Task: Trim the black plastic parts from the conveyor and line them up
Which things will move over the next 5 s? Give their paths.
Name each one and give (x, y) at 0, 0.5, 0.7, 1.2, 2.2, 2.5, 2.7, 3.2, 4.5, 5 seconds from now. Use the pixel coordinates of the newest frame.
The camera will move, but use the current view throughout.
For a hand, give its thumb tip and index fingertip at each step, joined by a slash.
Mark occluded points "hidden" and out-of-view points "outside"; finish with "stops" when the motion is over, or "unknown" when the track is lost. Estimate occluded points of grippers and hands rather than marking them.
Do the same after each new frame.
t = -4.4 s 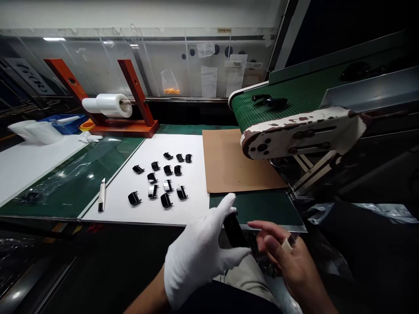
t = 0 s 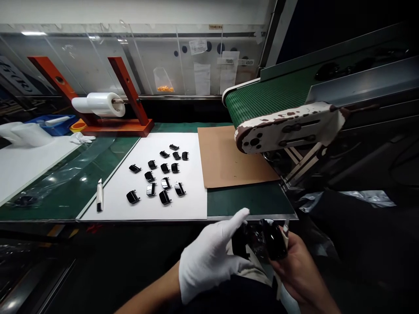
glossy black plastic part: (251, 237) (237, 251) (235, 246) (231, 270) (215, 177) stops
glossy black plastic part: (275, 241) (264, 241) (260, 242) (238, 252) (252, 229) (244, 231) (241, 230) (240, 241) (238, 231) (246, 241)
black plastic runner sprue: (261, 235) (249, 239) (245, 241) (244, 258) (265, 225) (257, 227) (255, 227) (251, 236) hidden hidden
small trimming knife: (285, 229) (272, 242) (267, 246) (255, 256) (280, 230) (270, 231) (275, 228) (273, 233) hidden hidden
left hand: (253, 269)/(248, 209) (251, 275)/(232, 225) (248, 268)/(235, 226) (241, 292)/(250, 263) (239, 232)/(227, 188) (258, 258)/(244, 203) (251, 251)/(241, 203) (246, 253)/(239, 217) (244, 249)/(237, 210) (260, 272)/(238, 211)

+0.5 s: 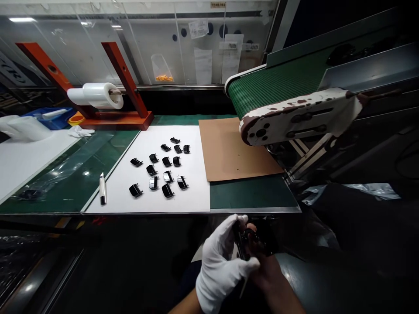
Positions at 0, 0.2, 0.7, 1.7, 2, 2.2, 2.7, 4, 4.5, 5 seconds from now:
glossy black plastic part: (241, 242) (239, 238) (235, 260) (217, 170) stops
glossy black plastic part: (269, 234) (265, 234) (242, 243) (256, 221) (248, 224) (245, 222) (245, 233) (242, 223) (252, 234) (255, 244)
black plastic runner sprue: (254, 232) (249, 233) (248, 249) (270, 218) (262, 220) (259, 220) (255, 229) hidden hidden hidden
small trimming knife: (277, 234) (271, 238) (260, 248) (284, 222) (274, 223) (280, 220) (278, 226) hidden hidden hidden
left hand: (257, 266)/(237, 218) (254, 260)/(239, 219) (245, 281)/(254, 254) (244, 224)/(231, 181) (262, 249)/(249, 196) (255, 243)/(245, 196) (251, 244)/(244, 209) (248, 241)/(241, 203) (267, 264)/(243, 204) (271, 280)/(247, 206)

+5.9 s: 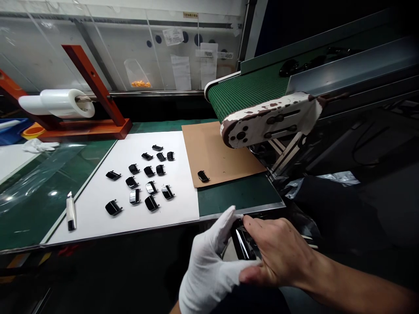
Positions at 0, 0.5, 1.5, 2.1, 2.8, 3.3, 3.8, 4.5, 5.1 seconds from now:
glossy black plastic part: (242, 242) (239, 240) (235, 236) (239, 249) (235, 245) (232, 239) (234, 236) (240, 246) (237, 240)
small trimming knife: hidden (305, 242) hidden (314, 249) (302, 240) (297, 236) (302, 240) (309, 248) (301, 238)
left hand: (255, 272)/(232, 210) (253, 270)/(233, 212) (249, 266)/(225, 207) (255, 283)/(232, 214) (246, 273)/(230, 213) (243, 266)/(226, 211) (247, 262)/(227, 207) (256, 275)/(235, 210) (255, 270)/(233, 209)
right hand: (241, 279)/(244, 236) (239, 275)/(241, 237) (231, 274)/(239, 226) (232, 297)/(246, 239) (227, 279)/(243, 238) (227, 272)/(243, 239) (232, 271)/(242, 247) (235, 283)/(242, 235) (239, 273)/(246, 246)

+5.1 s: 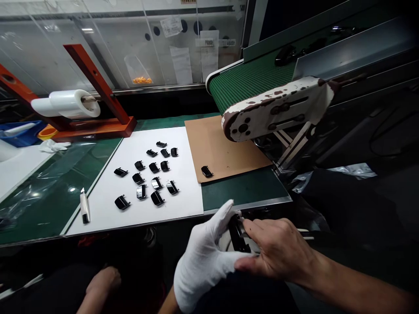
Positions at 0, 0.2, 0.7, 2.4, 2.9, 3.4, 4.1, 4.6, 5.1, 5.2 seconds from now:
glossy black plastic part: (207, 172) (207, 172) (207, 172) (207, 172) (207, 171) (224, 197) (237, 248) (242, 244) (235, 240) (235, 240)
glossy black plastic part: (238, 235) (236, 228) (231, 223) (179, 172) (175, 172) stops
small trimming knife: (305, 234) (264, 227) (275, 252) hidden hidden hidden (306, 235) (309, 237) (300, 231) (299, 232)
left hand: (256, 264)/(235, 204) (246, 248)/(228, 195) (234, 237)/(225, 193) (185, 164)/(183, 157) (215, 175)/(210, 161) (235, 217)/(217, 175) (259, 277)/(226, 211) (261, 269)/(234, 210) (253, 263)/(228, 216) (252, 263)/(227, 215)
right hand: (239, 267)/(248, 240) (268, 218)/(251, 235) (257, 240)/(251, 243) unknown

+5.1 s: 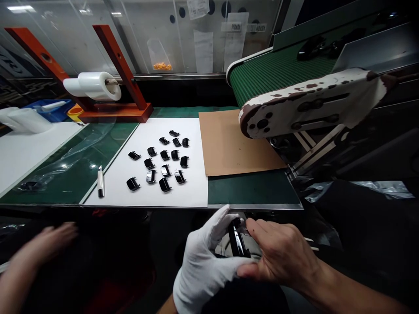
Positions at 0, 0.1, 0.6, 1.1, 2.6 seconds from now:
glossy black plastic part: (238, 239) (237, 238) (235, 235) (232, 235) (204, 225)
small trimming knife: (311, 243) (311, 244) (306, 243) hidden (253, 275)
left hand: (253, 265)/(233, 213) (252, 264)/(232, 212) (253, 260)/(230, 208) (246, 264)/(222, 204) (213, 231)/(197, 198)
right hand: (239, 277)/(248, 234) (239, 275)/(248, 236) (238, 266)/(252, 247) unknown

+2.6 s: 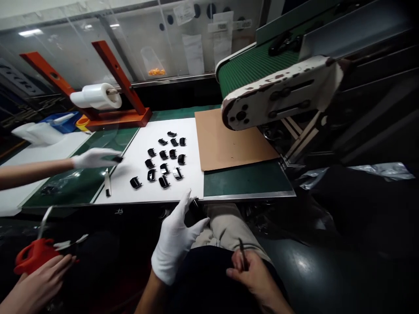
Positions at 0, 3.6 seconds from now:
glossy black plastic part: (195, 212) (169, 121)
small trimming knife: (243, 256) (240, 215)
pair of black parts on a sprue: (288, 43) (225, 219)
left hand: (204, 217)/(188, 189) (205, 226)/(210, 190)
right hand: (228, 272)/(239, 269) (222, 219)/(220, 215)

